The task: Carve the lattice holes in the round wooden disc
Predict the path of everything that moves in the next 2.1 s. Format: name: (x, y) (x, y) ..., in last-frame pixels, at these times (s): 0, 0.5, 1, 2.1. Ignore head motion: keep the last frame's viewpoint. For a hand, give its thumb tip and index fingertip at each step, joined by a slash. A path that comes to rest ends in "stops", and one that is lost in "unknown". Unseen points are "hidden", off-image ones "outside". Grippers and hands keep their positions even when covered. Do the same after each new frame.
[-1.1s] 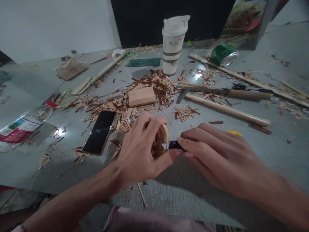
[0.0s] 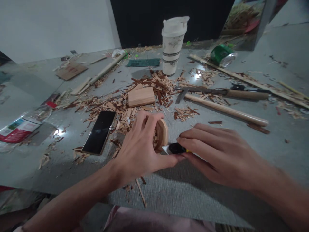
round wooden disc: (160, 136) (160, 136) (159, 138) (162, 146)
black and yellow utility knife: (183, 149) (182, 147) (184, 142) (189, 144)
left hand: (177, 155)/(165, 119) (178, 152)/(165, 123) (175, 146)/(166, 125) (175, 154)/(169, 135)
right hand: (185, 148)/(180, 148) (186, 146)/(181, 148) (187, 144)/(184, 145) (190, 145)/(186, 145)

